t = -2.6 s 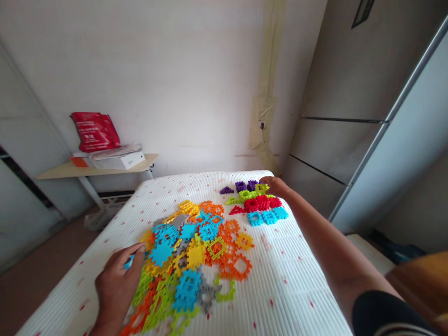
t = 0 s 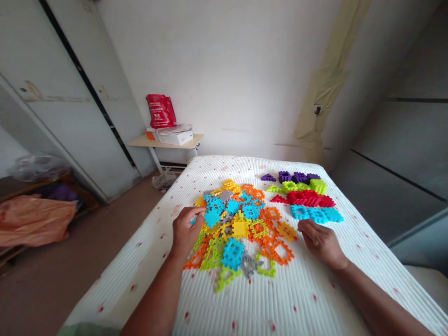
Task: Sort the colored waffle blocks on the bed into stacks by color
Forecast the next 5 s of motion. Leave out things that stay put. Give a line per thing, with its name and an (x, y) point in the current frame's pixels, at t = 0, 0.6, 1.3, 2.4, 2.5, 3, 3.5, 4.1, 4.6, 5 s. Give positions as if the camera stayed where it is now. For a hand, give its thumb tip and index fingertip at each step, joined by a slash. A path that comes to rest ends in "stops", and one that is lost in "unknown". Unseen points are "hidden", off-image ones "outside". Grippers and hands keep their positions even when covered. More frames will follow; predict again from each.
lime green triangle waffle block: hidden (205, 264) (219, 240) (247, 202) (267, 188) (276, 187) stops
lime green square frame block: (258, 229) (258, 229) (258, 229) (258, 229) (258, 229) (258, 229) (258, 229) (258, 229) (256, 228) (269, 219)
left hand: (202, 214)/(205, 213) (210, 266)/(211, 257) (207, 241)/(211, 231) (242, 205)/(246, 205) (258, 191)/(262, 189) (269, 187)/(272, 187) (269, 188)/(272, 189) (252, 177)/(253, 177) unknown
right hand: (303, 229)/(296, 232) (297, 231)/(295, 236) (296, 230)/(295, 237) (295, 230)/(294, 238) (295, 229)/(295, 238) (295, 229)/(295, 237) (296, 231)/(295, 237) (298, 229)/(295, 234) (266, 237)/(259, 230) (279, 224)/(272, 219)

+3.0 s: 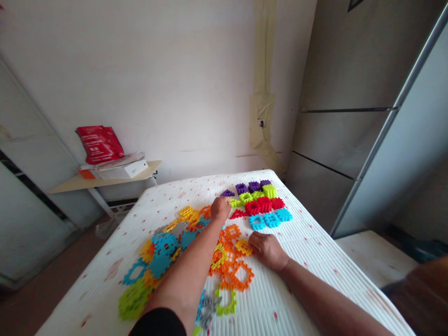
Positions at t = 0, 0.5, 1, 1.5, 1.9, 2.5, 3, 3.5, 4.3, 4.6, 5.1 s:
lime green square frame block: (218, 257) (218, 257) (218, 257) (215, 257) (226, 242) (261, 250) (260, 245) (264, 246) (266, 234) (261, 193) (245, 194)
left hand: (227, 205)/(231, 203) (228, 205)/(231, 205) (201, 201)/(203, 200) unknown
right hand: (254, 243)/(255, 252) (255, 244)/(255, 252) (256, 242)/(254, 249) (225, 264)/(217, 258) (234, 245)/(228, 241) (264, 242)/(255, 240) (260, 251)/(267, 242) (276, 252)/(261, 235) (267, 240)/(270, 230) (253, 201)/(257, 196) (245, 197)/(248, 194)

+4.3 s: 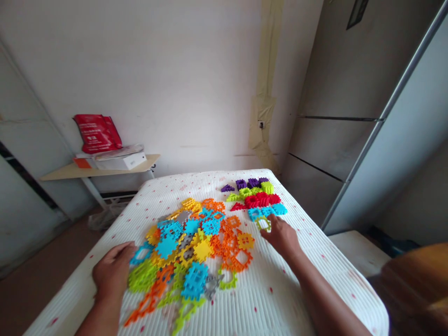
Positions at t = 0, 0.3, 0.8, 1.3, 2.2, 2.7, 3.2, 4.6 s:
lime green square frame block: (264, 224) (260, 188) (245, 189) stops
lime green square waffle block: hidden hidden hidden hidden (147, 272) (139, 271) (131, 263) (229, 234)
left hand: (136, 246)/(132, 243) (137, 246)/(134, 243) (136, 246)/(134, 243) (136, 246)/(134, 243) (138, 246)/(141, 243) (135, 279)/(136, 268) (132, 272)/(126, 255) (224, 233)/(222, 223)
right hand: (265, 228)/(268, 220) (253, 194)/(256, 190) (245, 191)/(248, 188) (244, 192)/(248, 189) (243, 233)/(245, 238) (244, 233)/(245, 236) (244, 232)/(244, 237) (233, 237)/(232, 229)

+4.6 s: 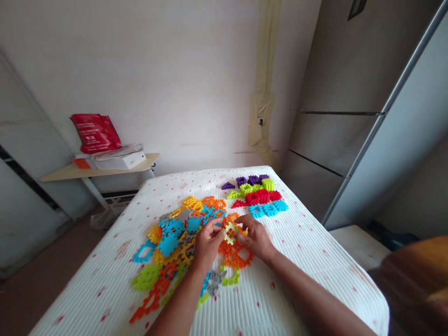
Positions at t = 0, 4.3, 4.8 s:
right hand: (234, 234)/(234, 226) (249, 251)/(242, 241) (248, 249)/(242, 240)

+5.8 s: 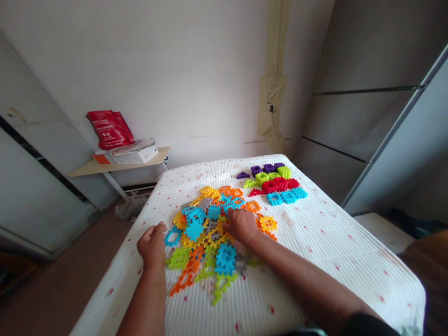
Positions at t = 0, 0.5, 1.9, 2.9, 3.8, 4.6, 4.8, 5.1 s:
small lime green waffle block: (223, 224) (227, 210) (250, 180) hidden hidden hidden hidden hidden
lime green four-hole square block: (179, 258) (179, 258) (179, 258) (179, 258) (179, 260) (162, 247) (162, 245) (195, 233)
left hand: (163, 223)/(165, 227) (163, 224)/(165, 227) (163, 224)/(164, 227) (171, 232)/(172, 239) (170, 273)/(179, 255) (160, 252)/(155, 238) (162, 251)/(152, 236) (192, 240)/(187, 230)
right hand: (226, 223)/(230, 218) (231, 213)/(229, 206) (252, 183)/(247, 179) (273, 210)/(271, 211) (283, 212)/(281, 211) stops

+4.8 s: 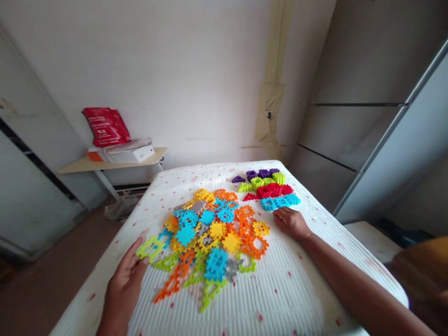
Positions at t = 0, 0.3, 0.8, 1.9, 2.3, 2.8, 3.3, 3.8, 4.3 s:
lime green four-hole square block: (151, 248) (186, 237) (242, 215) (272, 177) (268, 179) (272, 178) (277, 177) stops
left hand: (150, 255)/(141, 239) (183, 244)/(178, 234) (239, 219)/(236, 210) (200, 219)/(197, 213) (196, 222)/(194, 217) (195, 221)/(194, 217) (175, 235)/(178, 231) (185, 257)/(191, 256) (188, 270)/(203, 256)
right hand: (276, 215)/(274, 219) (277, 216)/(275, 220) (268, 218)/(264, 216) (270, 178)/(274, 177) (267, 179)/(270, 178) (268, 175)/(270, 176) (270, 211)/(270, 213) (267, 217)/(267, 220) (267, 217)/(267, 220)

